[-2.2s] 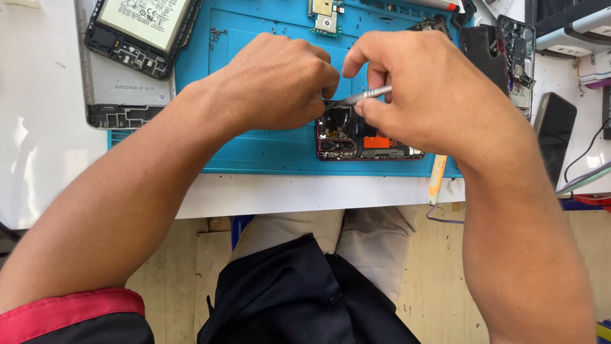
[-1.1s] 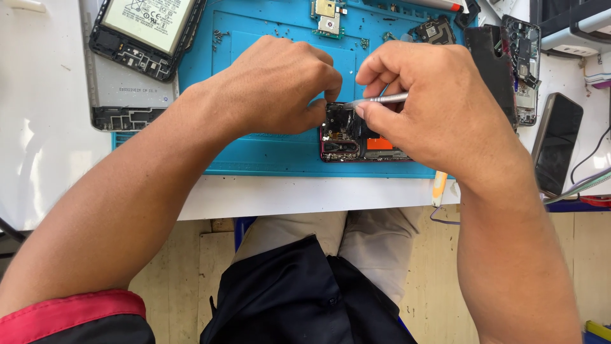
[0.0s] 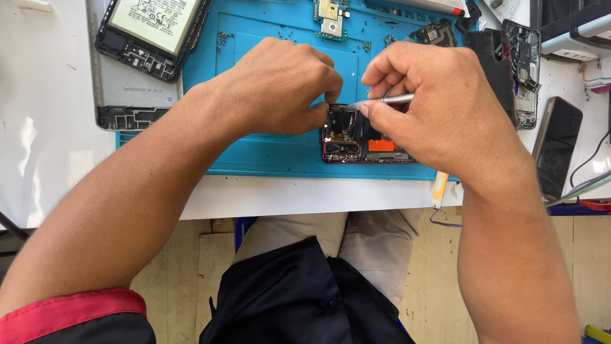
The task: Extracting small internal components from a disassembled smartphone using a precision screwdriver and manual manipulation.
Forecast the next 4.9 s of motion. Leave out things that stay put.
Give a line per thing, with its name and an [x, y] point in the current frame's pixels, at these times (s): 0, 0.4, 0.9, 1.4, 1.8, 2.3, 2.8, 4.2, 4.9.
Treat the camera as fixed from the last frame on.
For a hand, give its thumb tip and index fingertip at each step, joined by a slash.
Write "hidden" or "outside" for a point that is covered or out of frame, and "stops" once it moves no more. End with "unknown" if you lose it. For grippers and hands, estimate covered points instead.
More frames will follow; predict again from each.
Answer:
silver precision screwdriver with red cap: [393, 99] [392, 101] [395, 98] [394, 105] [388, 119] [355, 135] [356, 137] [356, 133] [390, 131]
left hand: [324, 106]/[323, 104] [326, 106]/[323, 105] [322, 104]/[322, 104] [321, 105]/[323, 103] [318, 104]/[319, 101] [322, 79]/[322, 82] [321, 80]/[323, 82] [322, 82]/[321, 86] [317, 83]/[320, 87]
right hand: [365, 107]/[369, 96] [367, 105]/[368, 96] [354, 99]/[375, 80] [367, 108]/[376, 102] [380, 113]/[382, 118] [365, 157]/[359, 149] [367, 164]/[358, 153] [371, 157]/[360, 148] [405, 142]/[419, 133]

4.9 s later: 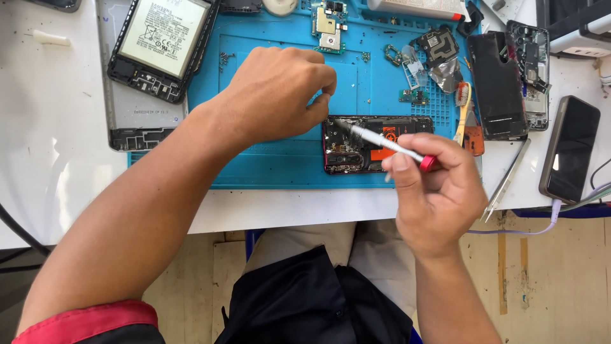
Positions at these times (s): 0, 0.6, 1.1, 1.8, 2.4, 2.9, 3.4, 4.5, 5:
silver precision screwdriver with red cap: [387, 143] [390, 127] [386, 125] [373, 89] [381, 96] [391, 102] [387, 91] [392, 90] [394, 93]
left hand: [316, 96]/[319, 100] [321, 96]/[322, 97] [320, 94]/[320, 97] [322, 96]/[323, 95] [325, 94]/[327, 94] [325, 93]/[328, 95] [326, 92]/[328, 92] [321, 115]/[332, 123] [319, 86]/[323, 93]
right hand: [401, 154]/[416, 144] [415, 126]/[432, 116] [410, 123]/[426, 110] [350, 93]/[397, 53] [369, 109]/[420, 63] [371, 110]/[435, 75] [380, 94]/[434, 54] [391, 93]/[438, 55] [391, 98]/[440, 58]

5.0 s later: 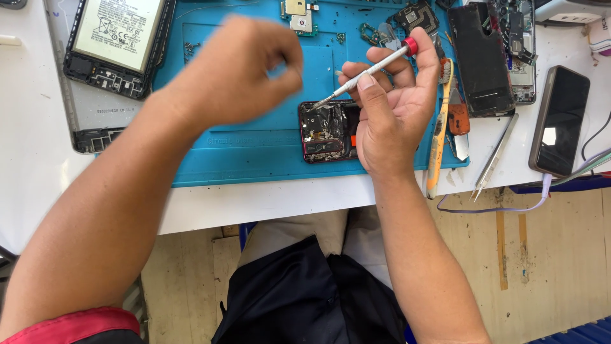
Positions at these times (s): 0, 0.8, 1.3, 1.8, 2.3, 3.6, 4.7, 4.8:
silver precision screwdriver with red cap: [368, 73] [366, 75] [378, 75] [439, 97] [441, 100] [412, 98] [369, 69] [362, 67]
black film flap of the phone: [343, 122] [343, 122] [343, 122] [343, 122] [351, 121] [308, 115] [317, 119] [317, 118]
left hand: [290, 71]/[295, 78] [233, 24]/[232, 38] [240, 21]/[242, 28] [343, 151]/[360, 92] [352, 159]/[359, 101] [313, 123]/[323, 115] [305, 135]/[288, 129] [306, 136]/[288, 130]
right hand: [366, 78]/[415, 32] [361, 80]/[410, 33] [377, 78]/[431, 40] [443, 99]/[519, 84] [439, 105]/[510, 85] [405, 105]/[461, 85] [356, 72]/[395, 32] [350, 69]/[381, 30]

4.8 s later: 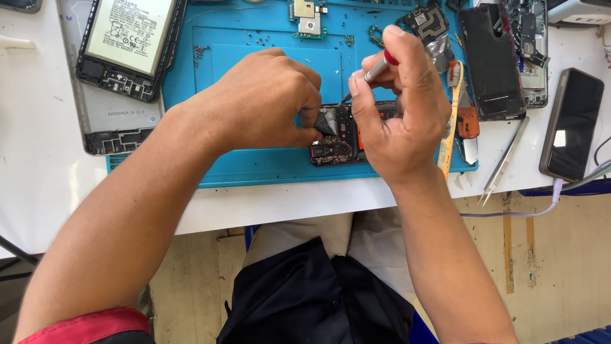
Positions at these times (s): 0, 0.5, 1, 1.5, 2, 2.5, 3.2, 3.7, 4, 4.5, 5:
silver precision screwdriver with red cap: [372, 74] [372, 66] [374, 70] [379, 74] [357, 72] [375, 60] [386, 68] [386, 79] [392, 83] [405, 80] [393, 73]
left hand: [314, 140]/[296, 134] [313, 139]/[293, 134] [314, 140]/[293, 133] [314, 140]/[293, 133] [314, 141]/[294, 132] [313, 138]/[294, 133] [315, 140]/[296, 133] [313, 138]/[297, 131] [312, 138]/[298, 130] [313, 136]/[306, 126] [314, 132]/[309, 130]
right hand: [360, 74]/[393, 37] [352, 73]/[391, 25] [343, 71]/[393, 34] [346, 74]/[403, 37] [333, 87]/[359, 31] [357, 68]/[392, 15] [370, 74]/[409, 26] [359, 99]/[418, 42] [369, 97]/[437, 46] [390, 89]/[462, 43] [381, 78]/[436, 34]

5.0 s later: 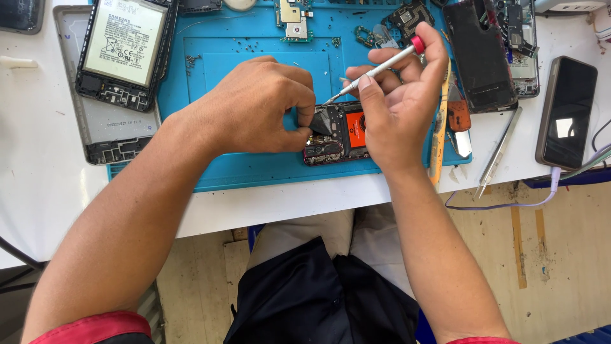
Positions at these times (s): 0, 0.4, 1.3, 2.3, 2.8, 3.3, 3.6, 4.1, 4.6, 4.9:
silver precision screwdriver with red cap: [376, 71] [371, 72] [382, 71] [376, 78] [376, 79] [376, 80] [392, 77] [408, 83] stops
black film flap of the phone: [319, 123] [322, 124] [336, 124] [336, 124] [336, 124] [336, 124] [336, 124] [340, 124] stops
left hand: [304, 132]/[299, 130] [311, 131]/[305, 133] [321, 92]/[313, 96] [256, 34]/[251, 40] [243, 32]/[241, 45] [252, 30]/[252, 37] [314, 122]/[301, 118] [319, 123]/[336, 112] [310, 120]/[326, 112] [306, 106]/[314, 110]
right hand: [366, 77]/[415, 31] [366, 74]/[403, 33] [370, 73]/[417, 42] [365, 79]/[412, 46] [366, 80]/[412, 45] [368, 80]/[416, 46] [390, 72]/[444, 47] [409, 79]/[471, 60] [412, 81]/[470, 58] [411, 79]/[466, 57]

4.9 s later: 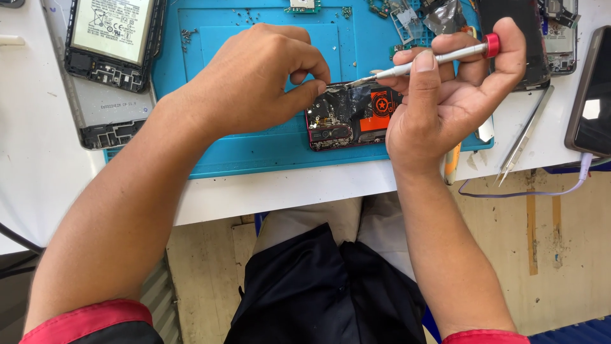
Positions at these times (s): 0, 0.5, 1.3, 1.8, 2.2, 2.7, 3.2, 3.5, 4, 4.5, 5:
silver precision screwdriver with red cap: [428, 63] [425, 65] [377, 90] [372, 98] [369, 105] [370, 105] [361, 103] [334, 108] [337, 100] [342, 90] [336, 97]
left hand: [313, 86]/[322, 90] [340, 89]/[297, 108] [298, 25]/[277, 40] [304, 34]/[283, 48] [304, 36]/[283, 49] [302, 37]/[282, 49] [310, 45]/[284, 58] [311, 46]/[286, 56] [309, 46]/[280, 59] stops
right hand: [432, 53]/[499, 26] [434, 57]/[497, 27] [369, 94]/[421, 48] [363, 101]/[410, 66] [362, 104]/[408, 91] [366, 104]/[409, 76] [353, 104]/[392, 70] [316, 116]/[340, 89] [323, 110]/[341, 77] [330, 101]/[350, 59] [333, 102]/[342, 63]

